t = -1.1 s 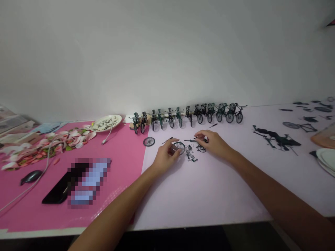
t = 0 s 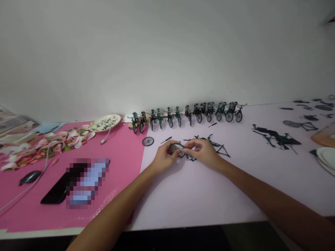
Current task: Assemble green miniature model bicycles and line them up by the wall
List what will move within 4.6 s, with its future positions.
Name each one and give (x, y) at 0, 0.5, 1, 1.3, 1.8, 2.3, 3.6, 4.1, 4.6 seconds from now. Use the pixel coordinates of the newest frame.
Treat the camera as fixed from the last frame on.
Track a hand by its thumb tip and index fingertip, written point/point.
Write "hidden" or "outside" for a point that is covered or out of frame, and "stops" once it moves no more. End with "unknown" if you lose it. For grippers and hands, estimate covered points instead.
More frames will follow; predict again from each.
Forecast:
left hand: (182, 150)/(181, 144) (182, 151)/(182, 143) (183, 159)/(184, 145) (183, 159)/(183, 145) (182, 159)/(183, 143) (184, 159)/(183, 144) (181, 161)/(183, 146) (182, 163)/(183, 145) (185, 163)/(184, 145)
right hand: (183, 150)/(184, 149) (183, 151)/(183, 146) (182, 152)/(184, 147) (182, 152)/(184, 147) (182, 152)/(184, 145) (183, 151)/(187, 141) (181, 156)/(182, 146) stops

